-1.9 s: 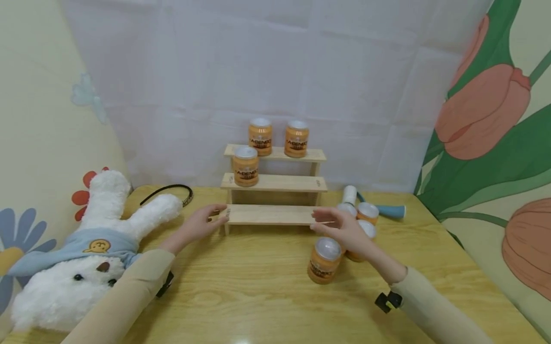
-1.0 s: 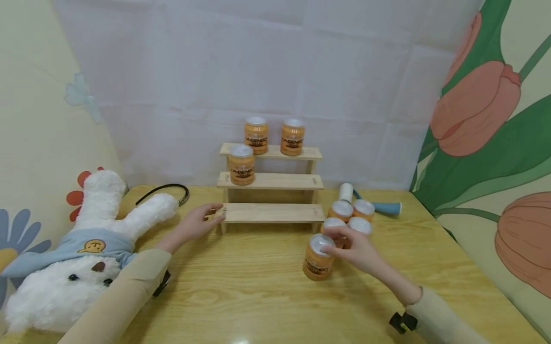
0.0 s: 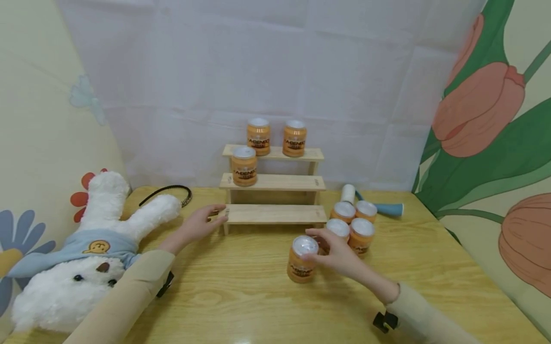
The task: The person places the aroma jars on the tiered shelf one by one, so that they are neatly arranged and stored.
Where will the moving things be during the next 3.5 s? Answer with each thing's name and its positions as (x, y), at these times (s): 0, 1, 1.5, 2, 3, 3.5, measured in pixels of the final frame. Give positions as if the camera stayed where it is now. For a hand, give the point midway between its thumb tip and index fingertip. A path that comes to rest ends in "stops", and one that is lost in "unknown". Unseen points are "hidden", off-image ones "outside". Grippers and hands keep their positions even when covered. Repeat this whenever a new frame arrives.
orange aroma jar: (302, 259) (297, 259) (294, 239) (289, 215) (282, 182) hidden
right hand: (286, 243) (279, 249) (276, 228) (271, 203) (261, 170) unknown

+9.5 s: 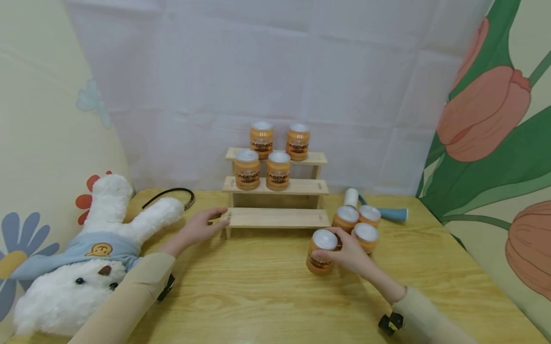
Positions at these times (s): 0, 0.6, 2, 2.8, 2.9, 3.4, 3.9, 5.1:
orange aroma jar: (321, 252) (320, 251) (316, 198) (310, 180) (310, 179) (309, 175) stops
right hand: (301, 239) (302, 237) (299, 185) (294, 165) (295, 165) (294, 163) (292, 162) (305, 173)

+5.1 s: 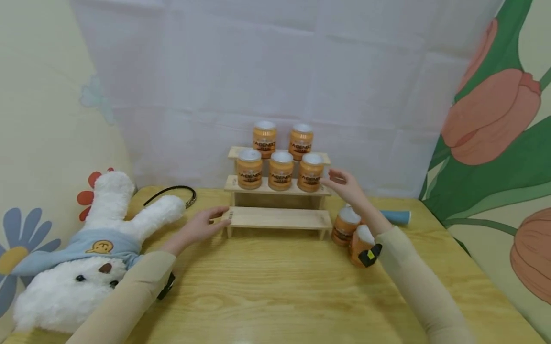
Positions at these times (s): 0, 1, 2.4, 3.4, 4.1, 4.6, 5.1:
orange aroma jar: (362, 246) (362, 246) (357, 247) (347, 245) (316, 234) (289, 225) (266, 221)
right hand: (308, 174) (339, 211) (340, 232) (330, 231) (299, 221) (271, 213) (247, 208)

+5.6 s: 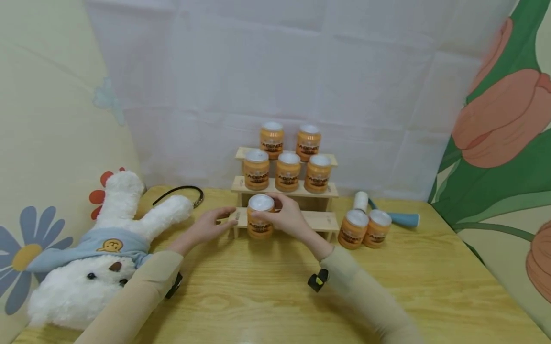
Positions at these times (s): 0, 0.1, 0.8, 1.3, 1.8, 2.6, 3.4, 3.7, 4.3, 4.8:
orange aroma jar: (260, 217) (260, 215) (255, 205) stops
right hand: (241, 203) (240, 202) (239, 195) (237, 194) (236, 193) (239, 196) (286, 204) (305, 205) (339, 205) (354, 207)

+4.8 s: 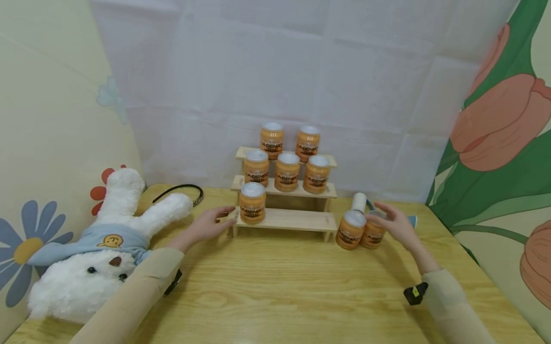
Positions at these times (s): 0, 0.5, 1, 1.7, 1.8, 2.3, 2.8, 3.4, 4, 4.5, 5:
orange aroma jar: (374, 231) (373, 231) (375, 235) (374, 240) (373, 242) (366, 249) (351, 243) (326, 229) (304, 216) (290, 212) (287, 208)
right hand: (352, 208) (355, 214) (357, 219) (355, 228) (355, 230) (346, 238) (334, 229) (308, 216) (284, 203) (273, 199) (271, 196)

